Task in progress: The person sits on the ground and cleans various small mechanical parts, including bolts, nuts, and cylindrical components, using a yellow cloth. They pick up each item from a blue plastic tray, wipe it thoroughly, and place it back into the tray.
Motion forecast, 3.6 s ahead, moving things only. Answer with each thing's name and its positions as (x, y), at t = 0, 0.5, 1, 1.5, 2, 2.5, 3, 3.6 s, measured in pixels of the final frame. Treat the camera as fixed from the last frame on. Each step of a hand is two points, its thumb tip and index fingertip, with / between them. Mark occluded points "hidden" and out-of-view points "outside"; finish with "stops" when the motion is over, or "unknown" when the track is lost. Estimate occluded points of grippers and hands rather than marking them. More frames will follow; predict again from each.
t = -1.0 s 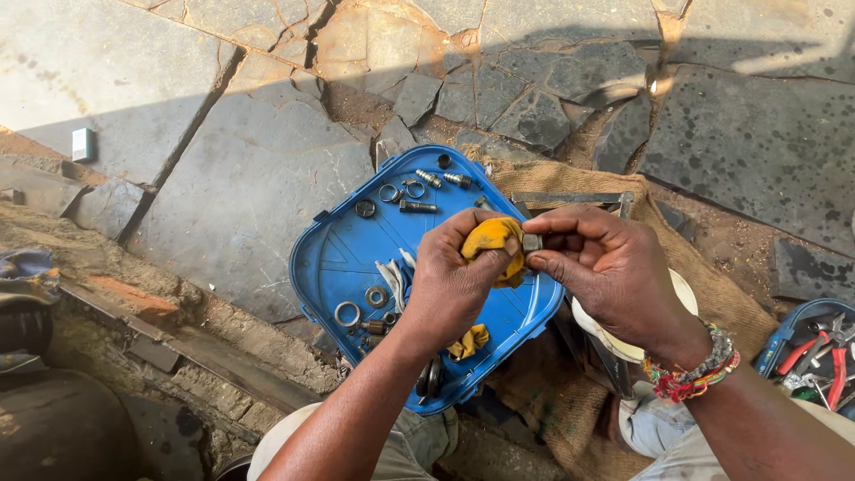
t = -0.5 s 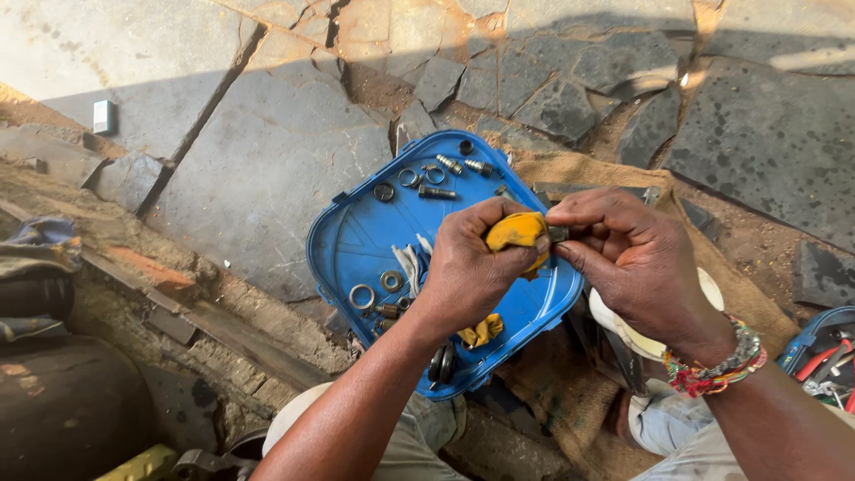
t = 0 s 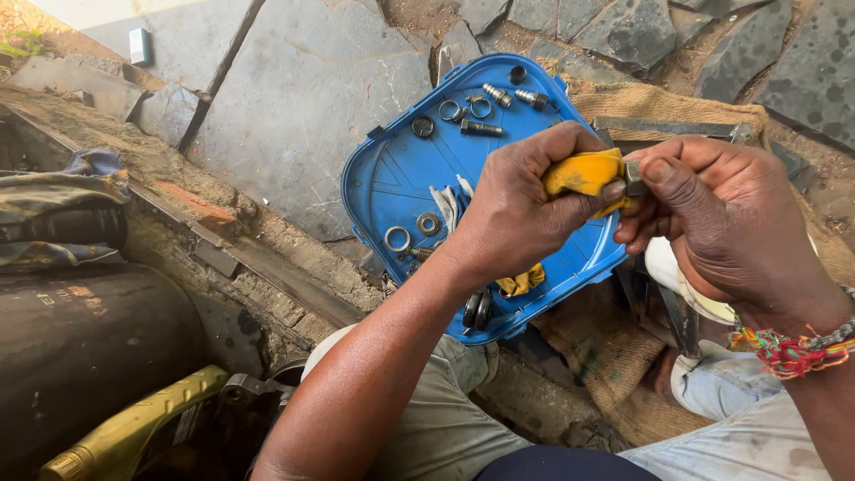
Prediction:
yellow wiping cloth: (585, 178) (571, 171) (585, 188) (595, 175) (586, 181) (605, 186) (478, 80) (362, 65)
silver hex nut fitting: (633, 178) (630, 166) (635, 181) (664, 172) (678, 171) (673, 183) (645, 131) (514, 140)
left hand: (616, 192)/(602, 168) (606, 181)/(600, 163) (606, 202)/(603, 170) (617, 178)/(606, 163) (614, 185)/(605, 164) (623, 191)/(619, 170) (493, 95)/(466, 49) (348, 32)/(343, 35)
right hand: (647, 167)/(617, 165) (629, 194)/(630, 148) (631, 187)/(618, 204) (646, 164)/(635, 182) (635, 189)/(639, 169) (650, 149)/(643, 153) (679, 130)/(652, 144) (531, 151)/(536, 130)

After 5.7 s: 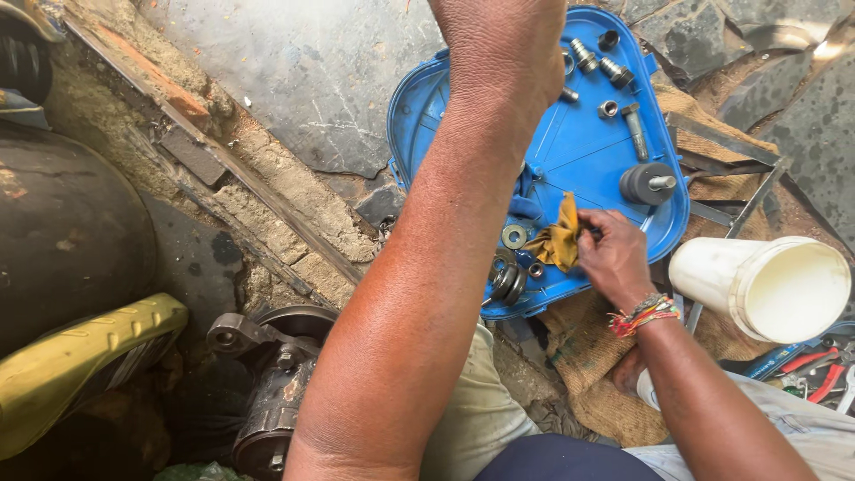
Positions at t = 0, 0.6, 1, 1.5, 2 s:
crumpled mustard-yellow rag: (558, 237) (532, 233) stops
right hand: (580, 233)/(575, 216) (547, 248)/(551, 226) (521, 263)/(526, 243) (468, 214)/(468, 190) (592, 159)/(576, 141)

